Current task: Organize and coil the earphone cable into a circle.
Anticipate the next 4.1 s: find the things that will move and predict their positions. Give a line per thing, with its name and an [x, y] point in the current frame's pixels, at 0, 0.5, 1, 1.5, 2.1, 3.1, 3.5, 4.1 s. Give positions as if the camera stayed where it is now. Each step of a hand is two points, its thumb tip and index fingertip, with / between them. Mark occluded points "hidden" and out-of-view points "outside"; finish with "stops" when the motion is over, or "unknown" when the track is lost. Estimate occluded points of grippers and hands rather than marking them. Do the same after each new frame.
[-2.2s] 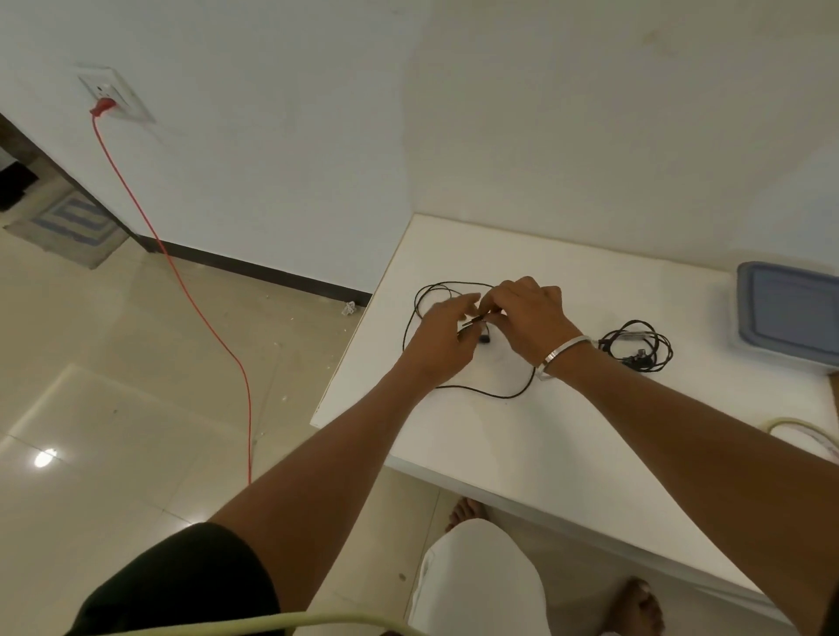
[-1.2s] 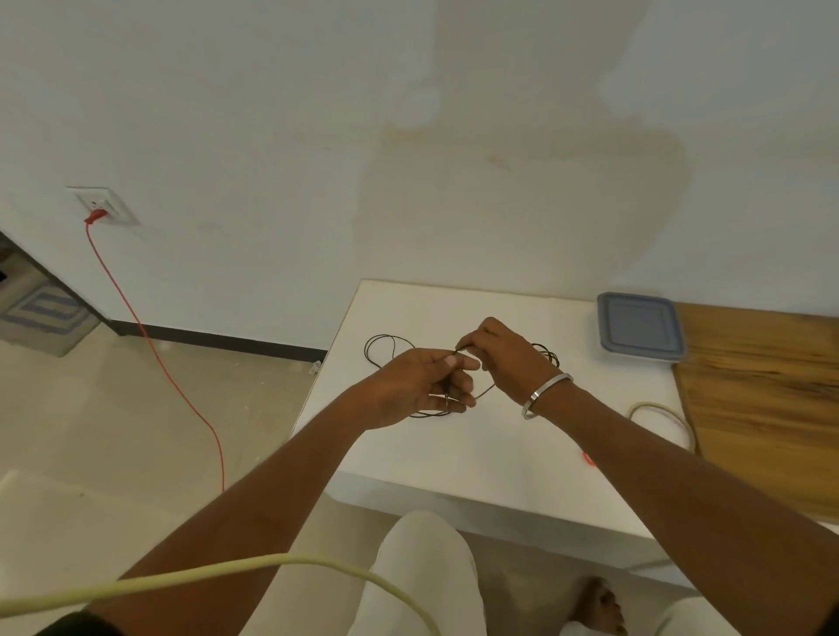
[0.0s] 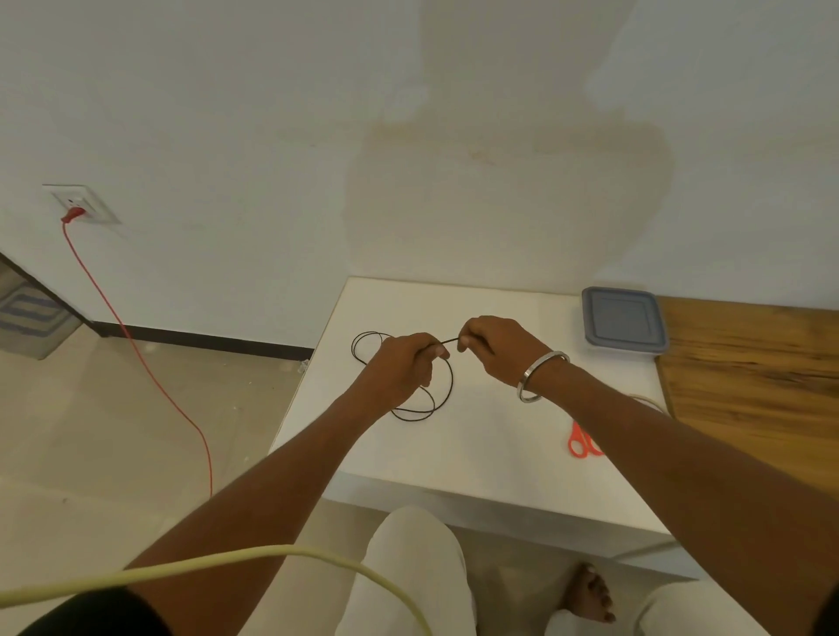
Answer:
left hand: [432, 346]/[442, 358] [446, 347]/[470, 329] [443, 349]/[451, 353] [397, 343]/[404, 346] [426, 330]/[441, 333] [454, 334]/[465, 331] [410, 318]/[424, 326] [401, 357]/[382, 306]
right hand: [468, 336]/[464, 349] [468, 339]/[452, 340] [460, 348]/[455, 351] [488, 331]/[477, 337] [468, 333]/[467, 345] [464, 328]/[464, 335] [480, 327]/[476, 337] [479, 327]/[479, 334]

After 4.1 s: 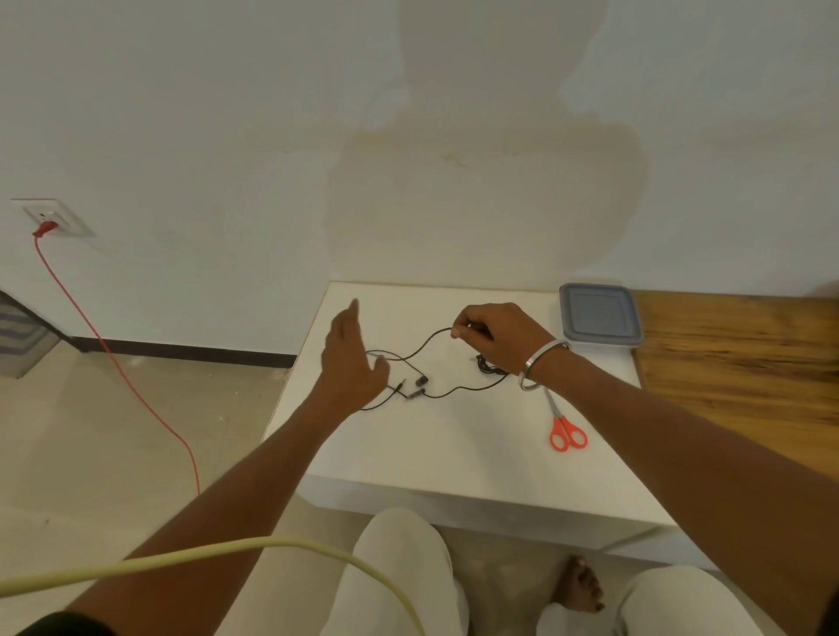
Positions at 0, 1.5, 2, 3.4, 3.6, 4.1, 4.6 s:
black wired earphones: [417, 372] [431, 374] [431, 371] [460, 393] [459, 393] [428, 389] [419, 394]
left hand: [381, 360]/[360, 310] [386, 361]/[384, 302] [379, 304]/[392, 309] [363, 356]/[362, 303] [465, 342]/[461, 309] [427, 322]/[443, 331] [407, 317]/[422, 325]
right hand: [456, 327]/[456, 334] [451, 332]/[454, 339] [470, 321]/[473, 328] [502, 312]/[502, 315] [477, 318]/[479, 323] [491, 327]/[491, 332] [483, 363]/[488, 385]

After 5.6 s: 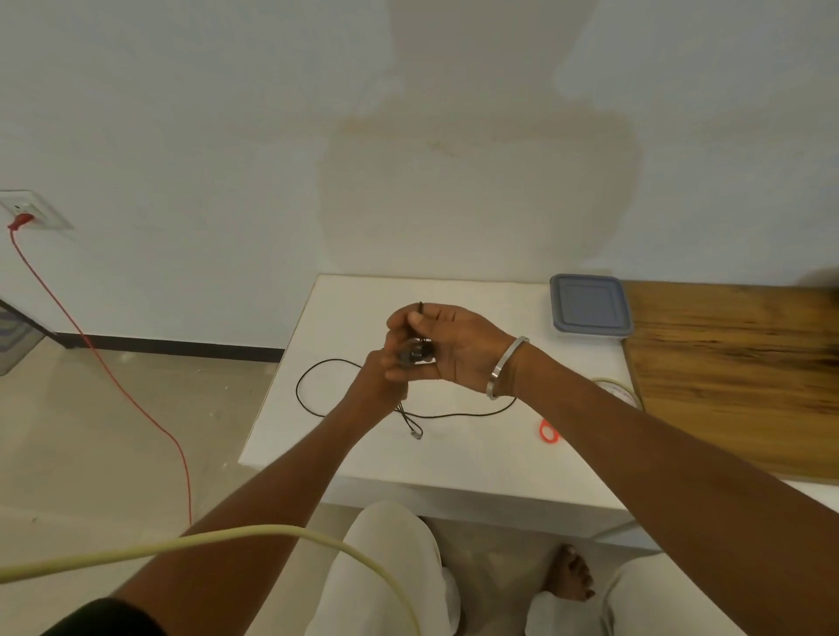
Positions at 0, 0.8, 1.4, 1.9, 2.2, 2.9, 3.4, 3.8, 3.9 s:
black wired earphones: [414, 380] [461, 377] [473, 391] [465, 385] [455, 373] [427, 365] [437, 353] [460, 368] [463, 373]
left hand: [413, 368]/[419, 358] [454, 380]/[468, 398] [463, 400]/[476, 419] [450, 394]/[463, 412] [435, 376]/[446, 391] [416, 344]/[429, 355] [415, 370]/[430, 379] [455, 389]/[465, 408] [455, 390]/[466, 407]
right hand: [404, 321]/[386, 331] [457, 277]/[432, 293] [490, 268]/[468, 274] [482, 318]/[481, 338] [475, 348]/[487, 368] [415, 365]/[423, 397] [430, 303]/[415, 332] [454, 295]/[437, 321] [457, 300]/[439, 325]

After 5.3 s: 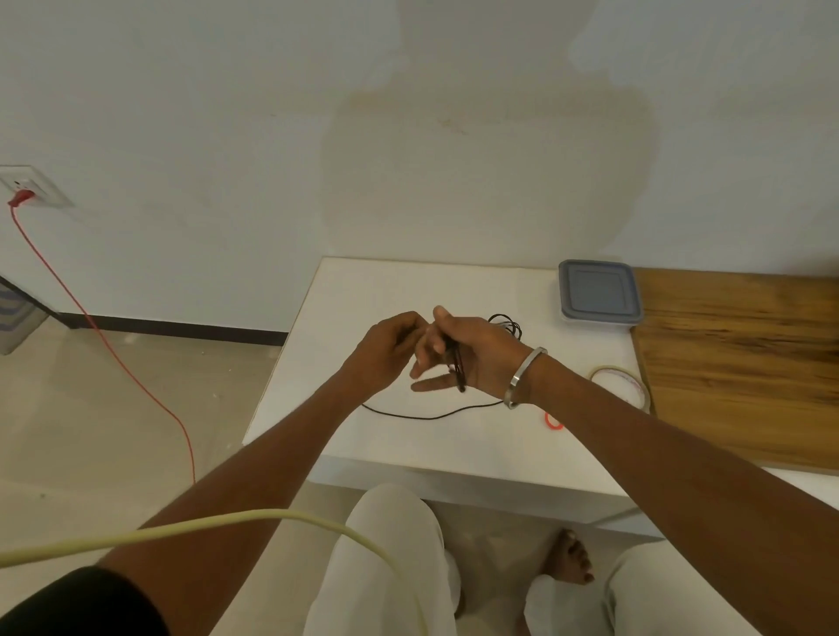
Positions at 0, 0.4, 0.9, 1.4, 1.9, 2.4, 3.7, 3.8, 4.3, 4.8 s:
black wired earphones: [456, 363] [464, 323] [468, 323] [464, 345] [448, 369] [441, 352] [475, 346] [474, 349] [442, 395] [454, 326]
left hand: [418, 333]/[424, 351] [447, 355]/[459, 375] [452, 368]/[462, 386] [435, 352]/[438, 364] [425, 339]/[426, 344] [404, 348]/[416, 363] [423, 344]/[427, 353] [422, 341]/[425, 350] [414, 338]/[419, 355] [439, 363]/[452, 381]
right hand: [432, 307]/[438, 350] [475, 260]/[453, 293] [443, 312]/[447, 333] [449, 356]/[469, 367] [435, 378]/[446, 406] [427, 298]/[418, 329] [455, 365]/[473, 375] [455, 368]/[470, 383] [410, 354]/[415, 397] [460, 269]/[438, 302]

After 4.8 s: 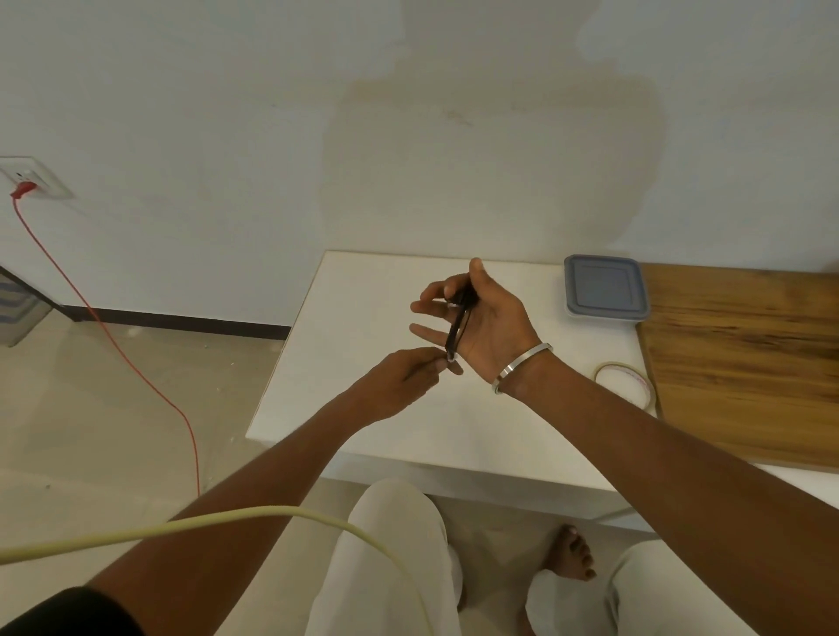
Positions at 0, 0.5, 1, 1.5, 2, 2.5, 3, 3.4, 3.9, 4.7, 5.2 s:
black wired earphones: [459, 321] [465, 313] [468, 347] [465, 354] [465, 369] [454, 384] [440, 395] [441, 400] [449, 400] [447, 391] [433, 379]
left hand: [443, 359]/[456, 377] [450, 376]/[468, 390] [436, 366]/[441, 372] [439, 366]/[435, 348] [443, 373]/[453, 383] [433, 387]/[441, 400] [423, 390]/[431, 402] [429, 387]/[435, 380] [443, 394]/[419, 345] [440, 382]/[424, 359] [432, 388]/[432, 377]
right hand: [466, 263]/[443, 297] [440, 311]/[437, 335] [436, 376]/[459, 381] [442, 376]/[448, 388] [435, 398]/[436, 400] [438, 416]/[437, 410] [438, 420]/[432, 409] [442, 389]/[430, 366] [445, 378]/[420, 357] [448, 387]/[442, 367] [441, 400]/[433, 385]

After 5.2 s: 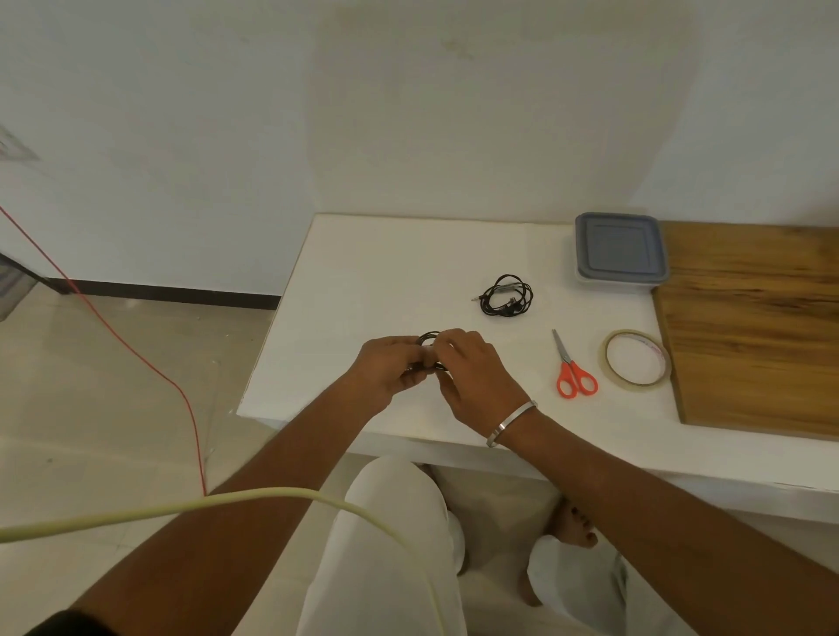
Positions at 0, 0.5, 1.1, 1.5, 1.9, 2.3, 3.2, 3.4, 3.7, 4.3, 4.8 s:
black wired earphones: [433, 351] [435, 349] [435, 372] [431, 376] [443, 390] [444, 391] [437, 390] [437, 387] [439, 378] [436, 362] [422, 345]
left hand: [431, 361]/[431, 350] [433, 358]/[438, 347] [439, 353]/[443, 338] [434, 363]/[445, 336] [436, 368]/[452, 348] [441, 364]/[438, 350] [434, 368]/[437, 360] [430, 360]/[428, 360] [423, 348]/[433, 344] [416, 338]/[412, 320] [396, 324]/[410, 317]
right hand: [442, 374]/[432, 358] [434, 375]/[430, 367] [450, 344]/[451, 346] [448, 348]/[451, 348] [445, 350]/[454, 349] [448, 359]/[445, 344] [458, 369]/[440, 364] [442, 371]/[437, 368] [433, 367]/[434, 365] [431, 330]/[439, 350] [439, 333]/[426, 333]

